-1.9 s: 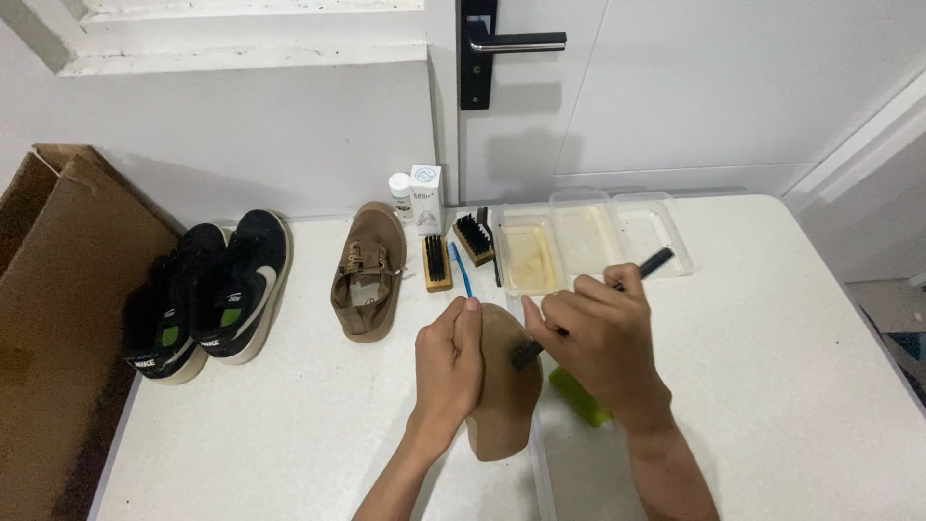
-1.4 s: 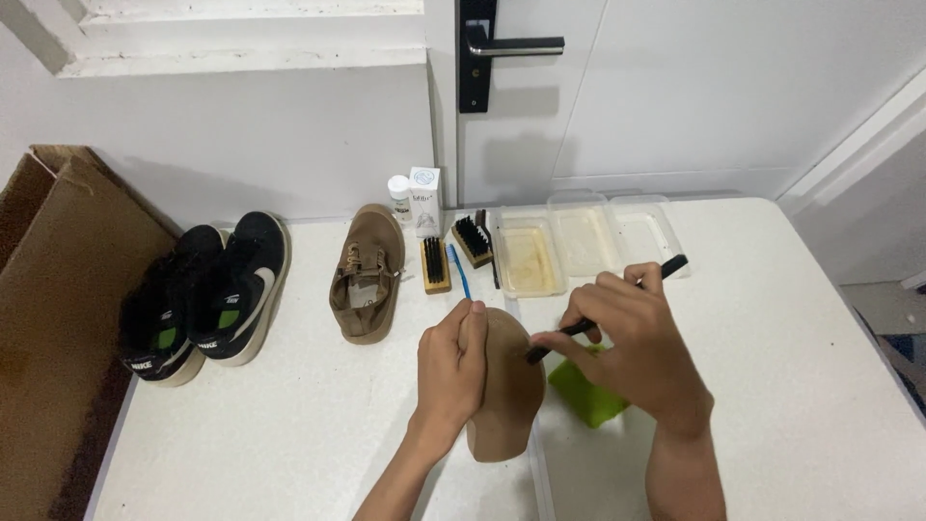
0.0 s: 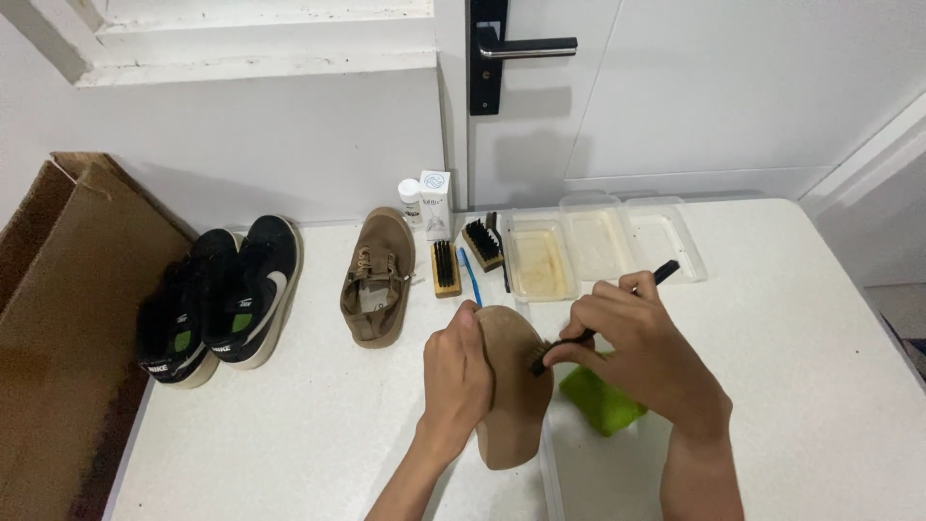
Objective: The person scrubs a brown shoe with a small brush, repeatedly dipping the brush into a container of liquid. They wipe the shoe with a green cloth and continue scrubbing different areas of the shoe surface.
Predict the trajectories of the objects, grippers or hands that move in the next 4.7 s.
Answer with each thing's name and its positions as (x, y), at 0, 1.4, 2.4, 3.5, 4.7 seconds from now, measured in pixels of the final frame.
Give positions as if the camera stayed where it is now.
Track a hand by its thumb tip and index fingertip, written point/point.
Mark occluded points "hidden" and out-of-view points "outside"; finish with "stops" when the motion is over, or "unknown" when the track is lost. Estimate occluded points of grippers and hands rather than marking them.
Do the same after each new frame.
right hand: (539, 358)/(577, 351) (535, 347)/(580, 346) (525, 334)/(557, 337) (544, 342)/(575, 350) (543, 348)/(573, 350)

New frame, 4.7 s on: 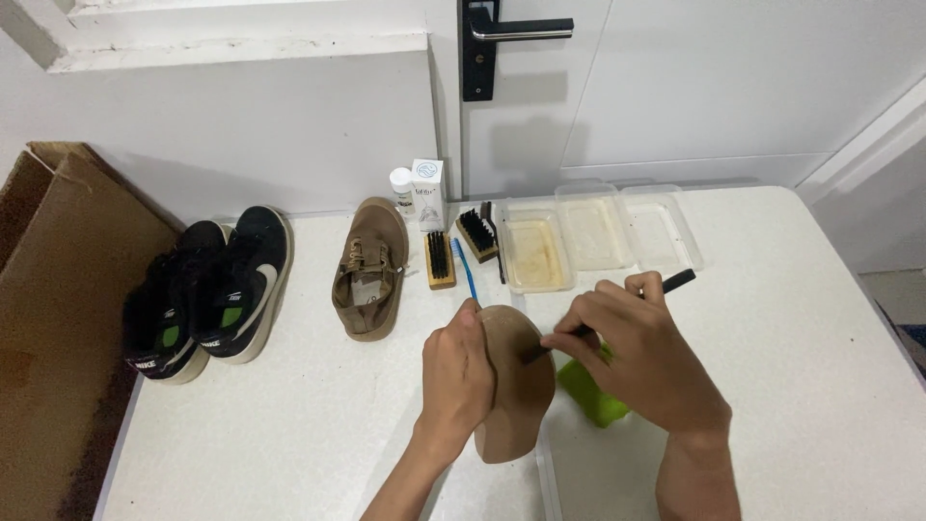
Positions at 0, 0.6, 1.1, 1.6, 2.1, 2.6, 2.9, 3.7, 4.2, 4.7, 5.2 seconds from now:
thin black long-handled brush: (606, 316) (594, 304) (597, 303) (612, 294) (607, 293) (589, 301) (587, 297) (598, 300) (596, 296) (600, 299) (589, 304)
right hand: (543, 342)/(574, 345) (528, 326)/(559, 332) (536, 324)/(559, 338) (544, 305)/(584, 334) (535, 313)/(567, 328) (523, 316)/(556, 337) (521, 308)/(554, 330) (530, 312)/(566, 332) (528, 308)/(564, 325) (529, 318)/(565, 333) (523, 326)/(548, 330)

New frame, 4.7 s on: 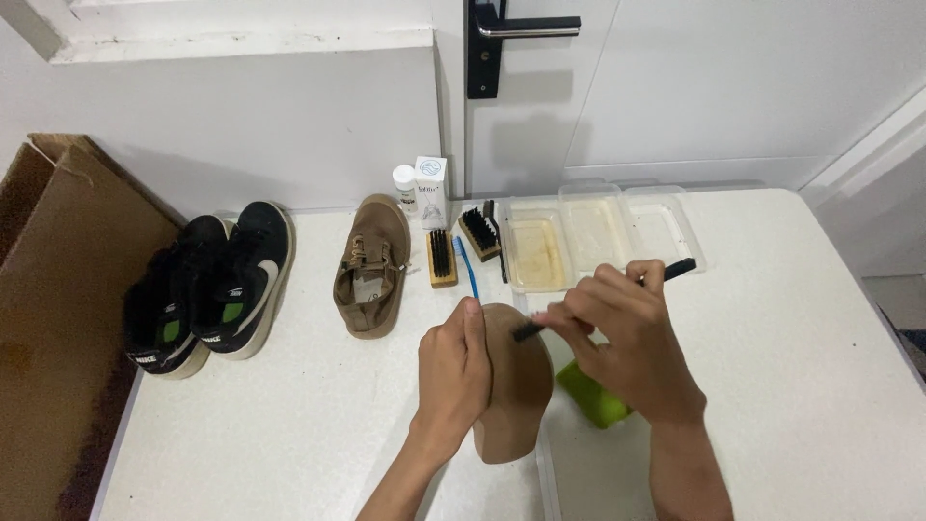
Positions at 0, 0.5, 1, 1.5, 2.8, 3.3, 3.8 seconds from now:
thin black long-handled brush: (603, 300) (592, 305) (605, 296) (601, 305) (603, 257) (573, 273) (614, 259)
left hand: (470, 305)/(477, 349) (465, 304)/(473, 345) (465, 304)/(470, 342) (464, 303)/(469, 340) (461, 298)/(475, 342) (475, 302)/(469, 342) (541, 339)/(480, 325)
right hand: (532, 317)/(568, 334) (525, 326)/(550, 330) (535, 312)/(559, 321) (529, 328)/(560, 340) (583, 240)/(569, 236) (554, 272)/(545, 259) (562, 256)/(563, 242)

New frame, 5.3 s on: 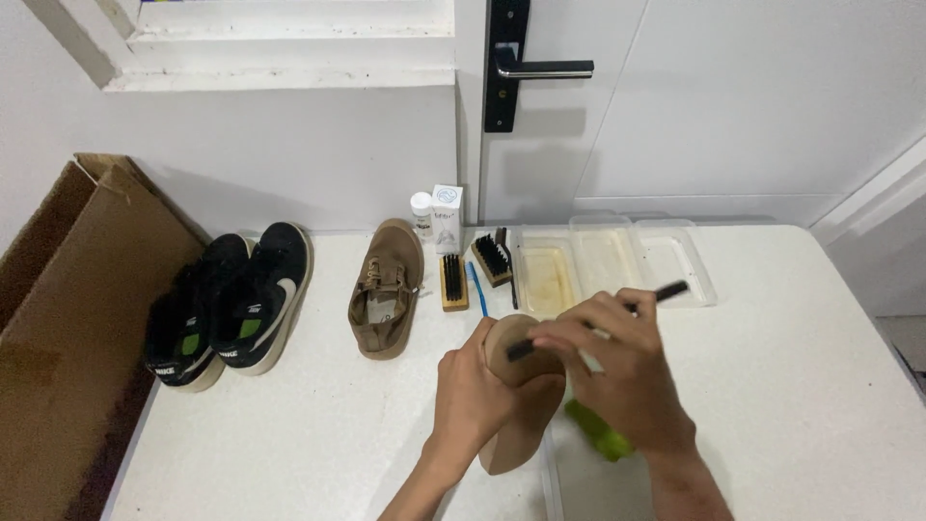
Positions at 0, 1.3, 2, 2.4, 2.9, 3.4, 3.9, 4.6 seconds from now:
thin black long-handled brush: (598, 320) (597, 338) (592, 340) (597, 340) (611, 328) (602, 336) (607, 340) (591, 339)
left hand: (554, 375)/(518, 342) (556, 387)/(524, 337) (541, 382)/(522, 338) (541, 385)/(525, 335) (554, 391)/(535, 337) (534, 385)/(523, 343) stops
right hand: (539, 336)/(534, 335) (530, 351)/(534, 353) (538, 353)/(523, 358) (528, 356)/(529, 354) (546, 337)/(543, 344) (540, 348)/(529, 352) (550, 351)/(538, 357) (534, 354)/(523, 359)

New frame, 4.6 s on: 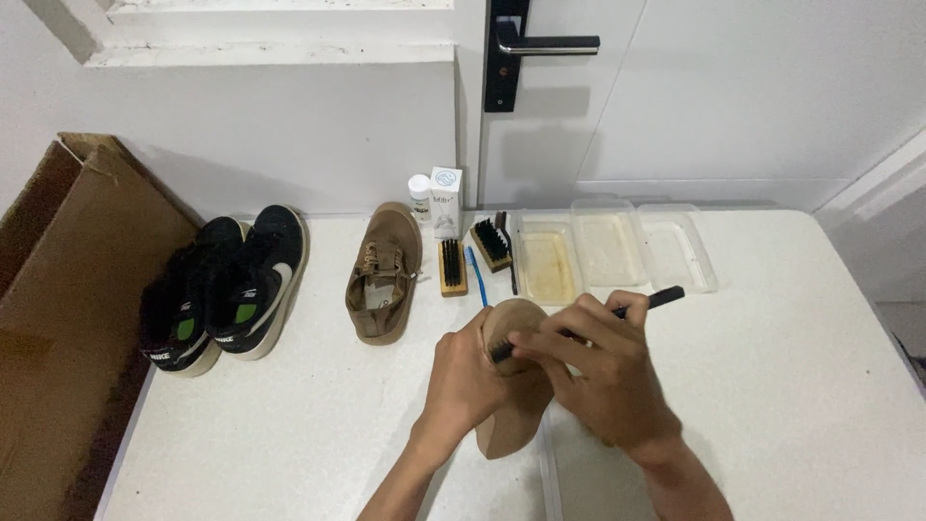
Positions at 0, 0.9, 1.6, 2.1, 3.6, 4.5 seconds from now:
brown shoe with tan sole: (514, 379) (519, 377) (521, 376) (517, 374) (497, 357) (501, 359)
thin black long-handled brush: (586, 323) (610, 315) (615, 313) (611, 308) (610, 314) (596, 261)
left hand: (526, 363)/(510, 334) (552, 375)/(525, 325) (552, 373)/(524, 324) (551, 368)/(519, 325) (529, 358)/(488, 299) (525, 373)/(490, 302)
right hand: (527, 337)/(516, 343) (555, 322)/(542, 342) (543, 322)/(555, 326) (538, 321)/(559, 328) (550, 331)/(567, 344) (570, 258)/(561, 259)

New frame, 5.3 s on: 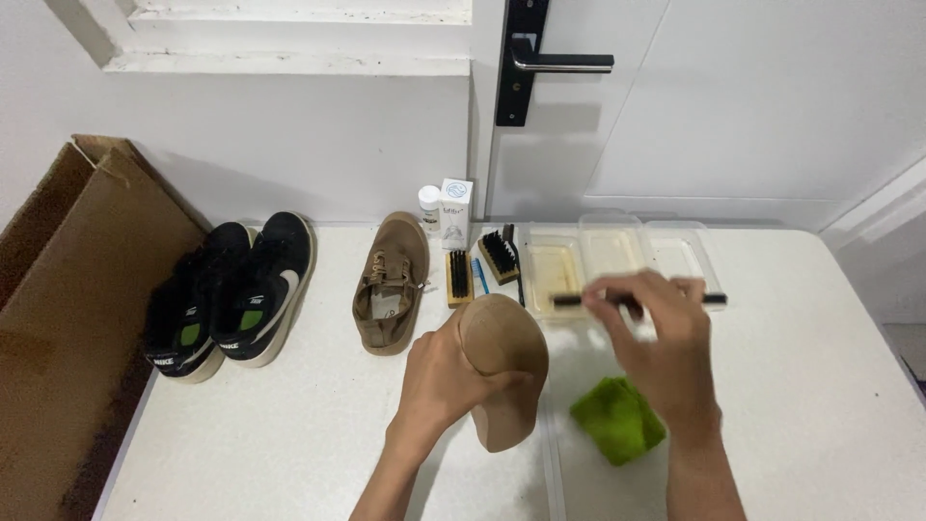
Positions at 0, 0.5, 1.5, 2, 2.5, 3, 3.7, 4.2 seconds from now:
thin black long-handled brush: (639, 300) (589, 338) (573, 341) (593, 329) (606, 331) (602, 286) (590, 323) (582, 329)
left hand: (528, 379)/(482, 305) (518, 373)/(491, 352) (528, 380)/(499, 331) (514, 392)/(501, 309) (522, 397)/(508, 323) (510, 391)/(483, 332) (510, 382)/(489, 344) (519, 385)/(497, 338)
right hand: (583, 305)/(588, 296) (521, 354)/(531, 356) (512, 355)/(525, 372) (533, 346)/(542, 357) (542, 339)/(558, 358) (585, 277)/(571, 275) (529, 346)/(536, 335) (520, 343)/(529, 355)

